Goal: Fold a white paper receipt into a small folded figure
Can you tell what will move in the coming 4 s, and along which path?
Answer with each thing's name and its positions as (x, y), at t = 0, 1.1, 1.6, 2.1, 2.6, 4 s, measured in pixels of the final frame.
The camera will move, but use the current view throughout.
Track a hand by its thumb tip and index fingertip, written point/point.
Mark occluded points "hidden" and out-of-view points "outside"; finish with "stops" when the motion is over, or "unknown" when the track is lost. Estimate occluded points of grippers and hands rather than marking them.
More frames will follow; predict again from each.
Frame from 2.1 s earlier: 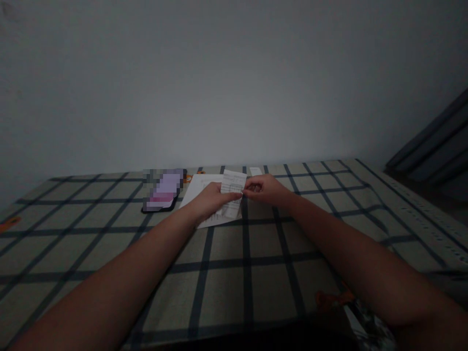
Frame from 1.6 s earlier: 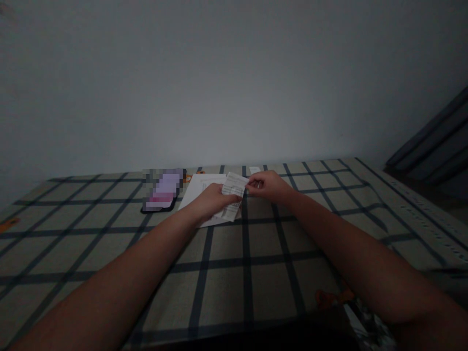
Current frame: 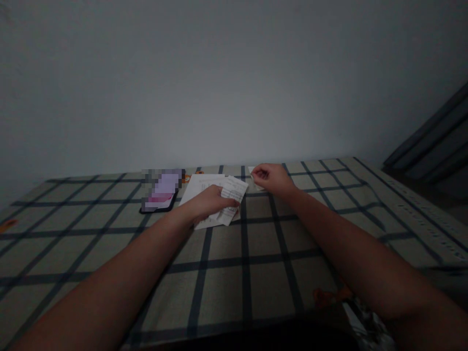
white printed paper receipt: (232, 196) (227, 186) (228, 190) (226, 189) (217, 180) (227, 182)
left hand: (239, 203)/(242, 197) (237, 183)/(235, 178) (237, 185)/(236, 182) (236, 183)/(234, 179) (230, 177)/(225, 174) (218, 168)/(222, 175)
right hand: (253, 179)/(251, 179) (239, 186)/(240, 191) (240, 186)/(242, 187) (240, 187)/(241, 187) (242, 189)/(240, 189) (242, 183)/(245, 187)

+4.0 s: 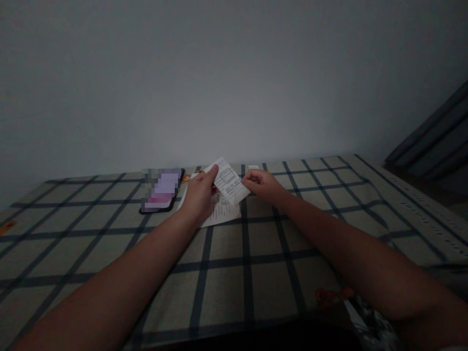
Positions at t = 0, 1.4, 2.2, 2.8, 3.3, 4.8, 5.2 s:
white printed paper receipt: (227, 181) (233, 175) (234, 176) (234, 173) (231, 171) (233, 169) (237, 178)
left hand: (218, 166)/(222, 174) (237, 180)/(236, 174) (233, 181)/(236, 176) (225, 174)/(222, 163) (215, 175)/(222, 168) (229, 179)/(213, 155) (233, 184)/(228, 164)
right hand: (242, 182)/(245, 186) (235, 193)/(232, 177) (240, 180)/(243, 186) (250, 171)/(251, 155) (248, 176)/(240, 167) (248, 175)/(249, 161) (246, 181)/(242, 159)

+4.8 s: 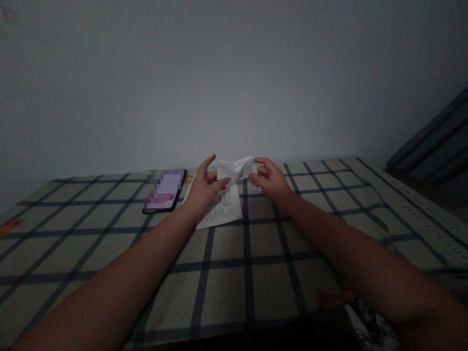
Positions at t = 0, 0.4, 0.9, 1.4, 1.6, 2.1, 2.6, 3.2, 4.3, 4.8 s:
white printed paper receipt: (235, 171) (239, 180) (240, 174) (238, 171) (238, 171) (238, 173) (237, 172) (236, 179) (236, 180) (237, 184)
left hand: (231, 180)/(215, 157) (235, 186)/(231, 166) (238, 185)/(238, 175) (236, 182)/(235, 180) (236, 181)/(233, 184) (239, 186)/(238, 187) (238, 184)/(237, 188) (241, 193)/(240, 195) (240, 187)/(241, 184) (236, 181)/(237, 181)
right hand: (250, 176)/(251, 163) (248, 183)/(244, 161) (248, 180)/(248, 158) (248, 179)/(250, 157) (247, 180)/(248, 158) (247, 180)/(250, 157) (246, 183)/(250, 156) (243, 186)/(246, 159) (242, 182)/(242, 175) (242, 181)/(245, 183)

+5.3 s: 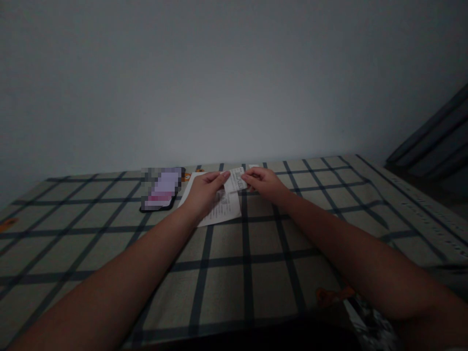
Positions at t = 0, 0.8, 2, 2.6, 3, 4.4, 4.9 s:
left hand: (230, 173)/(232, 176) (237, 184)/(238, 185) (231, 176)/(231, 181) (220, 166)/(220, 176) (219, 166)/(222, 176) (238, 189)/(237, 189) (231, 184)/(232, 184)
right hand: (241, 179)/(242, 182) (241, 181)/(243, 182) (249, 168)/(249, 176) (242, 184)/(243, 187) (242, 182)/(245, 185) (242, 189)/(242, 189) (247, 183)/(247, 183)

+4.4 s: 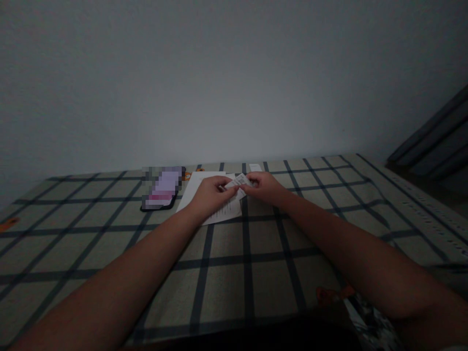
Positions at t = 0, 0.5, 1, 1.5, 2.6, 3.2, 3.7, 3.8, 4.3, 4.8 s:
white printed paper receipt: (239, 183) (234, 180) (238, 182) (241, 177) (237, 178) (235, 178) (234, 174) (234, 174) (237, 177) (232, 179)
left hand: (239, 189)/(238, 188) (232, 183)/(232, 183) (238, 187)/(237, 186) (229, 180)/(228, 180) (239, 185)/(237, 184) (231, 175)/(233, 181) (230, 172)/(236, 179) (230, 173)/(236, 178) (234, 181)/(235, 182) (236, 182)/(236, 182)
right hand: (242, 188)/(242, 189) (247, 182)/(247, 182) (242, 186)/(247, 190) (246, 180)/(253, 185) (244, 176)/(245, 181) (242, 185)/(240, 166) (241, 183)/(237, 173) (242, 181)/(237, 173) (246, 176)/(244, 183) (244, 183)/(238, 180)

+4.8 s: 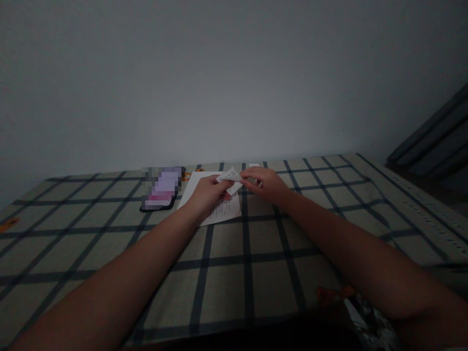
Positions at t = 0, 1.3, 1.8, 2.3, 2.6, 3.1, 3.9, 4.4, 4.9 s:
white printed paper receipt: (232, 179) (236, 188) (229, 183) (231, 189) (232, 189) (229, 188) (233, 184) (232, 184) (237, 186)
left hand: (236, 182)/(235, 182) (237, 189)/(235, 181) (233, 182)/(226, 165) unknown

